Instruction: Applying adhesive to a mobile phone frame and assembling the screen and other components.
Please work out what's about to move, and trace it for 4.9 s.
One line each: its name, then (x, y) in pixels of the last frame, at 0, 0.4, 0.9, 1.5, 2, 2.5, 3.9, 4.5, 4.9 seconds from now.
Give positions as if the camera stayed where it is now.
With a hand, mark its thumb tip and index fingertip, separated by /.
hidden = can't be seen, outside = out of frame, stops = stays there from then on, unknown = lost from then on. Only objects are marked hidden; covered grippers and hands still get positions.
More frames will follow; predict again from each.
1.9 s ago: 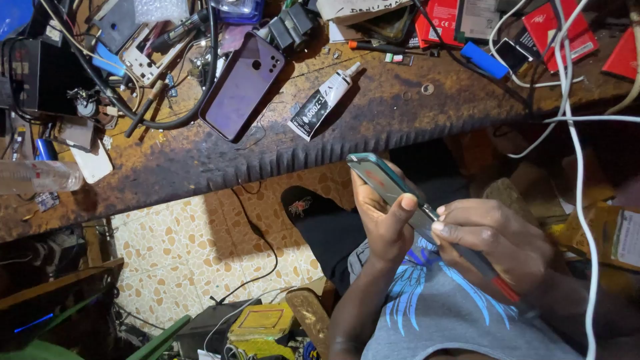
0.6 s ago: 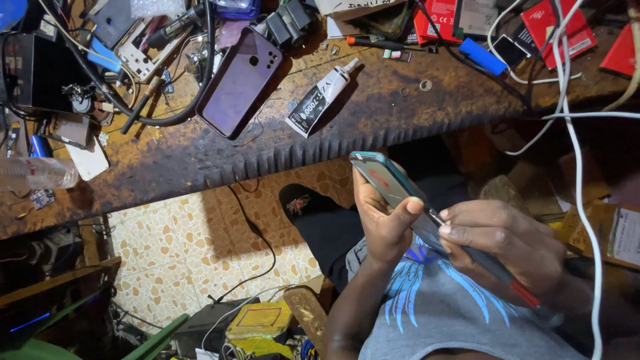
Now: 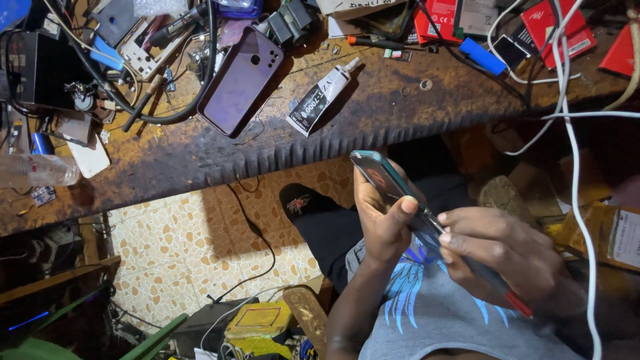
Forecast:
teal smartphone: (400, 197) (412, 207) (411, 198) (420, 202) (429, 205) (430, 206) (433, 219) (432, 221) (427, 220)
red and black screwdriver: (486, 274) (506, 247) (498, 222) (519, 216) (541, 255) (606, 287) (585, 321) (556, 325) (546, 329)
left hand: (414, 200)/(388, 173) (416, 201)/(391, 171) (428, 192)/(394, 162) (429, 194)/(394, 159) (451, 199)/(410, 167) (452, 200)/(411, 164) (451, 226)/(417, 188) (452, 228)/(423, 187) (447, 229)/(419, 189)
right hand: (443, 252)/(444, 240) (461, 230)/(451, 217) (442, 206)/(444, 201) (448, 208)/(444, 201) (465, 215)/(465, 213) (486, 249)/(486, 238) (479, 269)/(486, 258) (469, 278)/(477, 261) (465, 270)/(475, 267)

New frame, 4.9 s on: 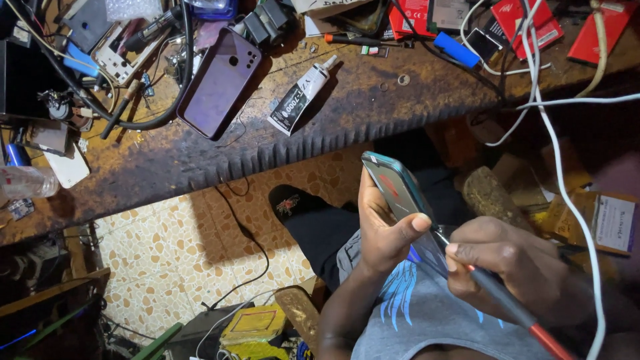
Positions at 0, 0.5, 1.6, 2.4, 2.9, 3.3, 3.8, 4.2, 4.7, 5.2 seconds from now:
teal smartphone: (408, 211) (412, 219) (317, 179) (328, 158) (319, 153) (307, 149) (303, 146) (301, 153) (292, 144) (293, 144)
red and black screwdriver: (508, 302) (522, 305) hidden (315, 67) stops
black and white glue tube: (299, 99) (299, 99) (284, 95) (276, 118) (263, 120) (249, 127) (250, 122) (267, 94) (368, 101) (358, 137)
small white glue cap: (331, 61) (331, 61) hidden (337, 105) (329, 108) (332, 83) (321, 77) (312, 72) (301, 66) (301, 66)
left hand: (426, 218)/(400, 180) (415, 209)/(397, 183) (301, 157)/(286, 131) (328, 139)/(306, 118) (317, 129)/(298, 117) (302, 128)/(281, 118) (302, 123)/(281, 115) (296, 131)/(277, 114) (277, 124)/(260, 111) (292, 121)/(261, 117)
right hand: (446, 258)/(455, 254) (463, 268)/(467, 253) (327, 84)/(322, 64) (343, 87)/(358, 120) (335, 101)/(337, 99) (340, 91)/(338, 84) (316, 117)/(294, 98) (306, 100)/(304, 89) (373, 92)/(355, 95) (359, 126)/(335, 114)

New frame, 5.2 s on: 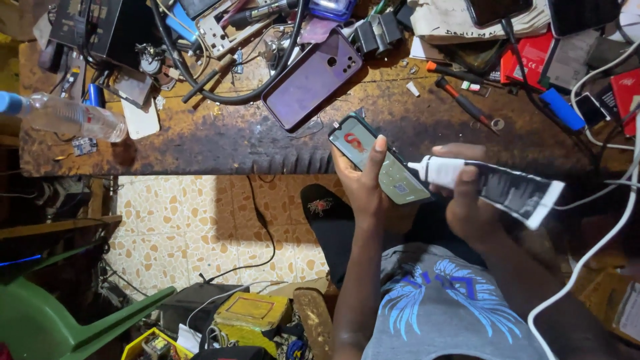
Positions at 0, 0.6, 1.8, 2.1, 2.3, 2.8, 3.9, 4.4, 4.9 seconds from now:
teal smartphone: (379, 160) (378, 161) (378, 161) (377, 161) (375, 161) (376, 162) (376, 163) (375, 172) (370, 194)
black and white glue tube: (490, 184) (454, 189) (439, 193) (439, 194) (439, 194) (438, 196) (441, 197) (448, 102) (406, 138)
left hand: (389, 140)/(353, 125) (389, 140)/(354, 124) (389, 143)/(357, 129) (390, 142)/(359, 128) (389, 143)/(358, 129) (387, 143)/(355, 128) (388, 142)/(358, 130) (358, 149)/(358, 131) (357, 200)/(364, 154)
right hand: (475, 167)/(436, 144) (440, 170)/(418, 148) (427, 184)/(416, 156) (425, 184)/(413, 156) (425, 185)/(414, 157) (424, 184)/(413, 158) (423, 182)/(414, 159) (431, 104)/(420, 119) (405, 123)/(403, 156)

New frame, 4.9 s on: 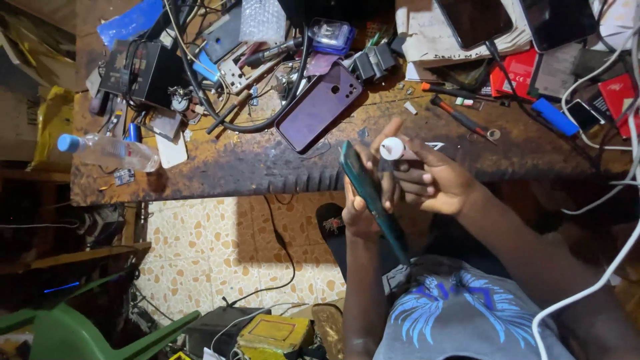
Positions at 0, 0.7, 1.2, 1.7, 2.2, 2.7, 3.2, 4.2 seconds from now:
teal smartphone: (373, 201) (395, 213) (399, 208) (385, 216) (375, 233) (389, 237) (395, 238) (407, 245)
black and white glue tube: (405, 150) (421, 164) (421, 164) (402, 172) (390, 196) (405, 204) (413, 209) (426, 224)
small white glue cap: (410, 107) (410, 107) (410, 107) (411, 107) (400, 167) (395, 193) hidden hidden
left hand: (361, 206)/(366, 166) (387, 216)/(388, 177) (397, 220)/(390, 178) (372, 206)/(371, 182) (357, 216)/(366, 192) (387, 220)/(397, 187) (392, 221)/(406, 187) (409, 227)/(421, 194)
right hand: (405, 138)/(406, 168) (425, 160)/(410, 194) (425, 161)/(422, 190) (410, 116)/(411, 95) (397, 170)/(386, 168) (392, 192)/(390, 199) (402, 193)/(402, 201) (428, 217)/(433, 210)

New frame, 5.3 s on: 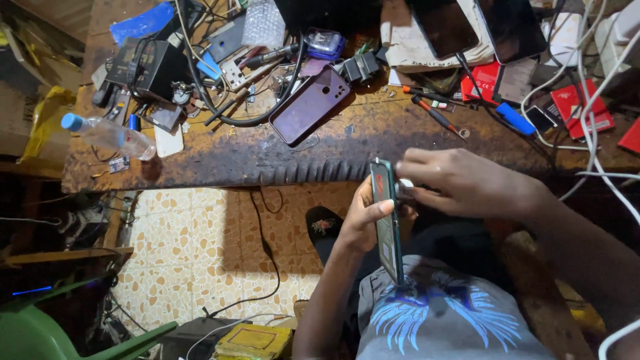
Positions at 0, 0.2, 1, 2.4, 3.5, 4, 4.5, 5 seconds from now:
teal smartphone: (387, 221) (390, 216) (348, 189) (382, 190) (391, 195) stops
black and white glue tube: (405, 185) (406, 185) (401, 92) stops
left hand: (398, 208)/(398, 180) (393, 195)/(398, 177) (330, 174)/(318, 146) (386, 176)/(366, 159) (395, 178)/(375, 163) (397, 179)/(377, 165) (396, 186)/(377, 171) (409, 184)/(380, 167)
right hand: (413, 187)/(399, 184) (409, 183)/(404, 175) (434, 92)/(441, 91) (388, 180)/(396, 186) (399, 186)/(409, 191) (400, 187)/(410, 193) (403, 190)/(411, 197) (413, 190)/(419, 196)

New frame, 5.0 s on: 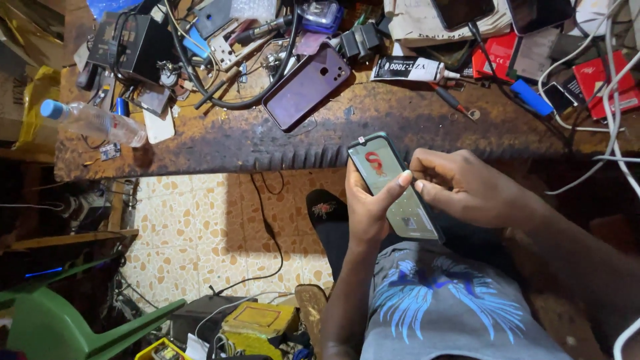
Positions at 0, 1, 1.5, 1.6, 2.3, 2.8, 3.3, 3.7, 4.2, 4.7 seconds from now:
teal smartphone: (395, 189) (402, 195) (407, 196) (409, 198) (408, 205) (414, 220) (414, 225) stops
left hand: (411, 176)/(381, 157) (415, 182)/(387, 160) (419, 184)/(399, 155) (420, 186)/(399, 160) (427, 195)/(400, 167) (428, 210)/(406, 175) (426, 215)/(404, 183) (428, 220)/(406, 187) (427, 218)/(403, 185) (433, 222)/(409, 188)
right hand: (416, 183)/(422, 189) (423, 192)/(424, 202) (432, 193)/(440, 200) (431, 194)/(439, 203) (436, 201)/(446, 213) (443, 217)/(449, 231) (444, 230)/(451, 239) (446, 228)/(451, 240) (449, 229)/(450, 236) (454, 230)/(456, 241)

